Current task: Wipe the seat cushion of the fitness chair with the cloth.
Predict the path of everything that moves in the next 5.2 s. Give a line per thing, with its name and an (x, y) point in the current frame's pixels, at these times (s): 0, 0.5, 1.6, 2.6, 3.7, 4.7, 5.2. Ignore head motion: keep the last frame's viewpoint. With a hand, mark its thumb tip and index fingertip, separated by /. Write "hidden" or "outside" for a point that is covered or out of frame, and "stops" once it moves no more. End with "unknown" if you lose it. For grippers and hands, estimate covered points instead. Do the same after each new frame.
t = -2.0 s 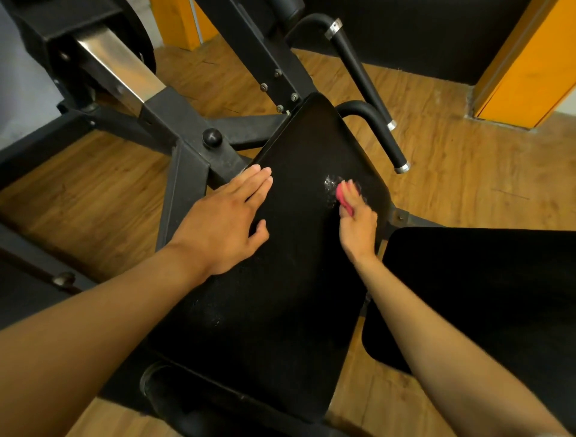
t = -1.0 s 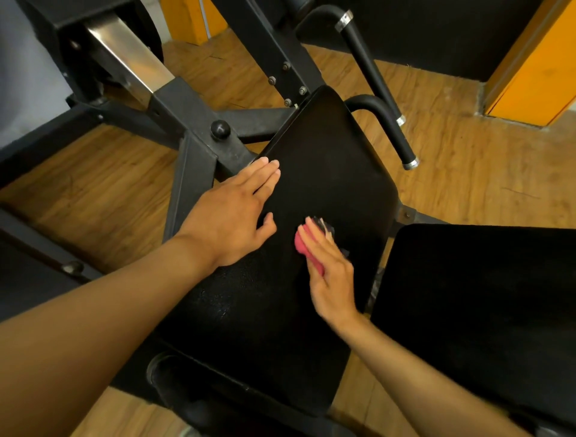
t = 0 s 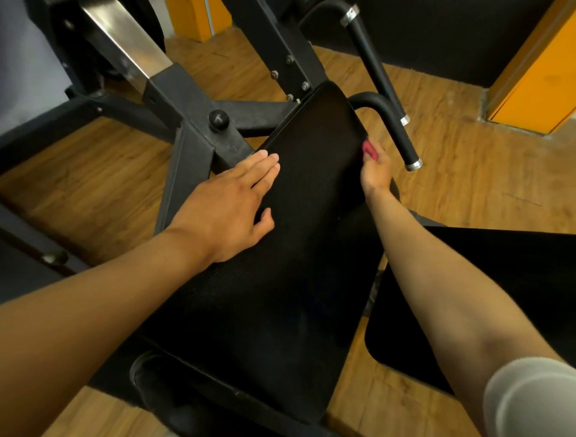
pink and black cloth: (370, 150) (385, 173) (282, 293) (304, 331) (335, 196) (345, 239) (340, 266)
right hand: (362, 157)/(363, 141) (381, 181)/(380, 169) (284, 313)/(267, 287) (311, 341)/(295, 314) (334, 208)/(335, 179) (344, 249)/(348, 222) (337, 278)/(342, 249)

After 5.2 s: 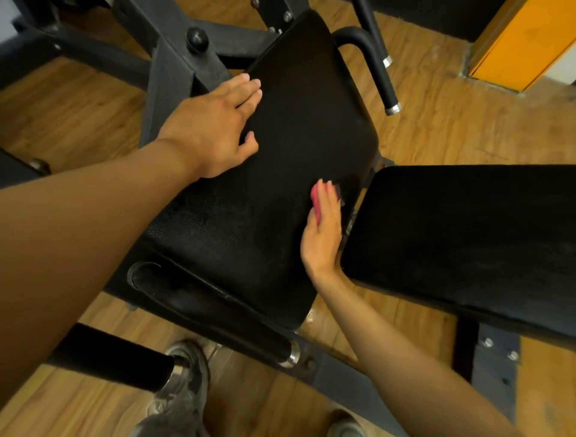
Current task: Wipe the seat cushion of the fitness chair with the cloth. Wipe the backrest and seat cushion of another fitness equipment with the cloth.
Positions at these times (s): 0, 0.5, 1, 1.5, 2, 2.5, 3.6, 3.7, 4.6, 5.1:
pink and black cloth: (320, 198) (322, 242) (424, 131) outside hidden hidden hidden hidden hidden hidden
left hand: (256, 129)/(258, 81) (268, 195)/(270, 152) (374, 159)/(373, 111) outside unknown
right hand: (316, 210)/(322, 183) (329, 265)/(318, 232) (420, 171)/(425, 118) outside unknown

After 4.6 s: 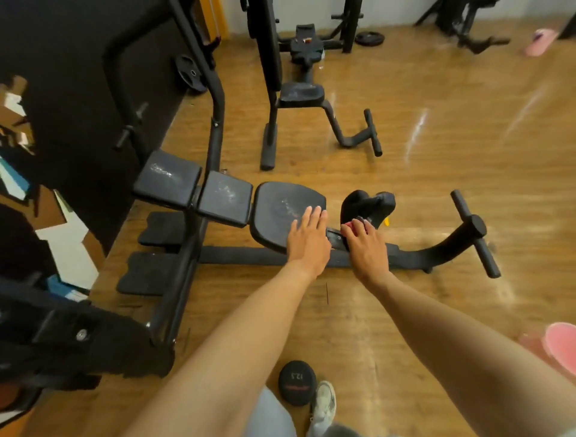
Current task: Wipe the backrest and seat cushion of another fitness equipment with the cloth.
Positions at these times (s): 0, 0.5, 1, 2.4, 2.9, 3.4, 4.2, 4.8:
pink and black cloth: (352, 224) (368, 191) (385, 194) (372, 194) (370, 195) (368, 195) (352, 192) (358, 193)
left hand: (326, 236)/(322, 207) (346, 191)/(349, 173) (378, 205)/(374, 183) (374, 215)/(357, 191) (374, 212)/(357, 193) (360, 195)/(351, 188) (359, 196)/(347, 194) (358, 198)/(349, 193)
right hand: (354, 258)/(348, 234) (357, 212)/(364, 194) (383, 204)/(385, 190) (374, 193)/(371, 196) (369, 193)/(369, 197) (372, 199)/(362, 190) (353, 191)/(347, 192) (364, 196)/(354, 190)

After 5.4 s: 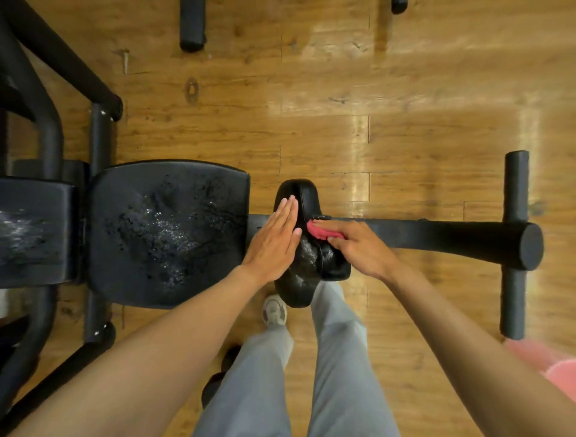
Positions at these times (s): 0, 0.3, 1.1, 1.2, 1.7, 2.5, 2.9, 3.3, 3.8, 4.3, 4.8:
pink and black cloth: (322, 230) (332, 258) (334, 265) (323, 275) (317, 275) (311, 279) (315, 279) (305, 285) (316, 280) (322, 282) (313, 276)
left hand: (297, 227)/(292, 199) (311, 253)/(313, 221) (292, 278)/(326, 238) (290, 277)/(325, 238) (281, 264)/(301, 236) (288, 256)/(307, 238) (290, 250)/(308, 237) (286, 265)/(307, 241) (286, 265)/(305, 244) (294, 263)/(304, 244) (294, 263)/(304, 242)
right hand: (329, 238)/(308, 222) (329, 290)/(326, 256) (314, 282)/(337, 265) (303, 291)/(322, 274) (306, 281)/(327, 272) (307, 282)/(318, 276) (310, 281)/(325, 276) (302, 287)/(316, 281) (310, 282)/(329, 283) (314, 283)/(338, 288) (309, 278)/(326, 280)

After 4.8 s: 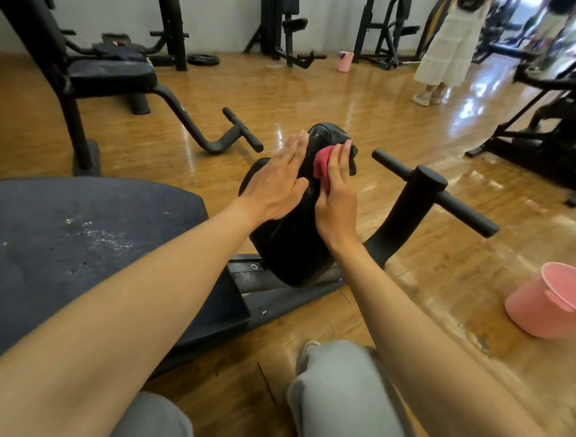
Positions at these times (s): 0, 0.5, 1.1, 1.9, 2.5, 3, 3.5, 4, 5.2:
pink and black cloth: (328, 162) (328, 222) (329, 245) (308, 155) (305, 143) (321, 133) (309, 138) (298, 142) (303, 146)
left hand: (301, 176)/(301, 133) (300, 179)/(302, 136) (301, 256)/(311, 211) (294, 190)/(293, 145) (291, 195)/(287, 153) (288, 197)/(281, 156) (282, 200)/(276, 161) (284, 201)/(276, 162) (307, 199)/(276, 160)
right hand: (325, 179)/(342, 142) (327, 242)/(331, 206) (327, 266)/(337, 232) (313, 162)/(306, 132) (318, 149)/(300, 133) (302, 169)/(290, 153) (309, 156)/(302, 139) (307, 152)/(299, 141) (315, 153)/(298, 140)

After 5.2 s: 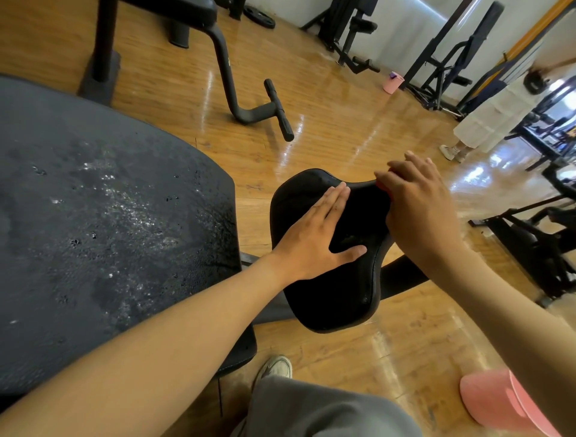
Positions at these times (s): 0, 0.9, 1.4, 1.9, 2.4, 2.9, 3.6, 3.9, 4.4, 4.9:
pink and black cloth: (383, 185) (395, 199) (384, 216) (380, 192) (365, 181) (384, 234) (332, 294) (322, 314) (316, 306) (327, 288)
left hand: (365, 244)/(344, 186) (386, 210)/(396, 172) (380, 226)/(381, 186) (375, 200)/(380, 166) (360, 185)/(363, 158) (374, 244)/(379, 210) (329, 297)/(327, 264) (315, 321)/(317, 290) (312, 313)/(310, 279) (337, 290)/(323, 256)
right hand: (395, 200)/(381, 176) (395, 231)/(416, 157) (410, 236)/(432, 159) (408, 222)/(417, 170) (396, 214)/(395, 175) (422, 219)/(389, 176) (367, 239)/(374, 199) (358, 241)/(374, 201) (362, 235)/(377, 200) (361, 236)/(375, 200)

